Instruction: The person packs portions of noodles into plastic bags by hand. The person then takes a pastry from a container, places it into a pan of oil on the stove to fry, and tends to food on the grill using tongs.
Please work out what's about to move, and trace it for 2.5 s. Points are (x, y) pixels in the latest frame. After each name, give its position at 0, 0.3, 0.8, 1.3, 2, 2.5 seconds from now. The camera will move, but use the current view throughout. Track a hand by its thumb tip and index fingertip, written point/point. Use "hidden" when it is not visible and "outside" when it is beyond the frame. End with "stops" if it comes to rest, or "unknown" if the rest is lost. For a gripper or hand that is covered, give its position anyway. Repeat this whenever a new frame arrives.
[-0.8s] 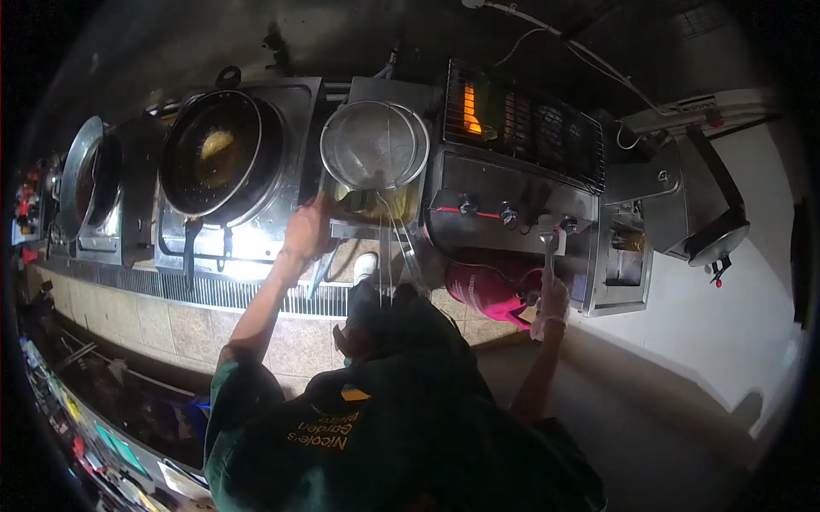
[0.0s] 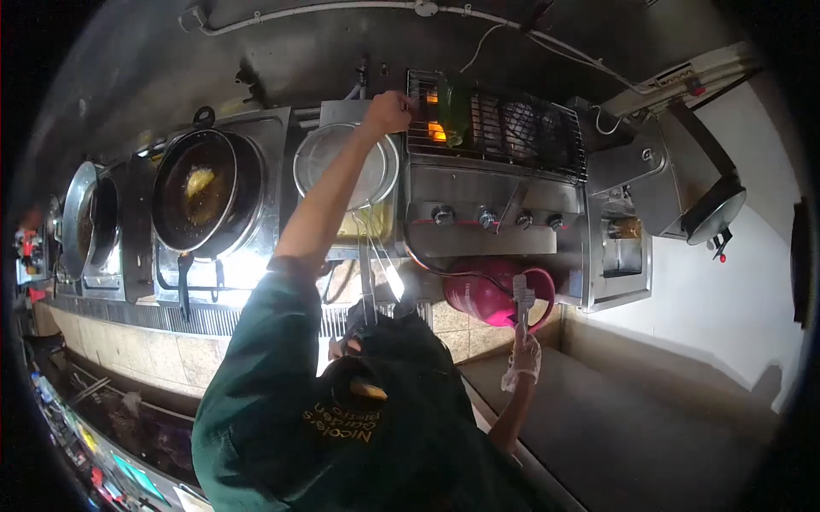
metal tongs: (521, 305) (520, 299) (515, 291) (493, 203) (455, 136) (453, 135)
small metal spatula: hidden (415, 127) (415, 120) (314, 261) (291, 266) (286, 263)
left hand: (406, 117)/(411, 109) (397, 124)/(402, 117) (385, 130)/(387, 126) (295, 264)/(296, 264) (279, 292)/(281, 291) (274, 292)/(273, 286)
right hand: (515, 331)/(516, 340) (516, 324)/(517, 329) (512, 319)/(510, 325) (502, 240)/(508, 235) (447, 145)/(470, 147) (455, 149)/(476, 153)

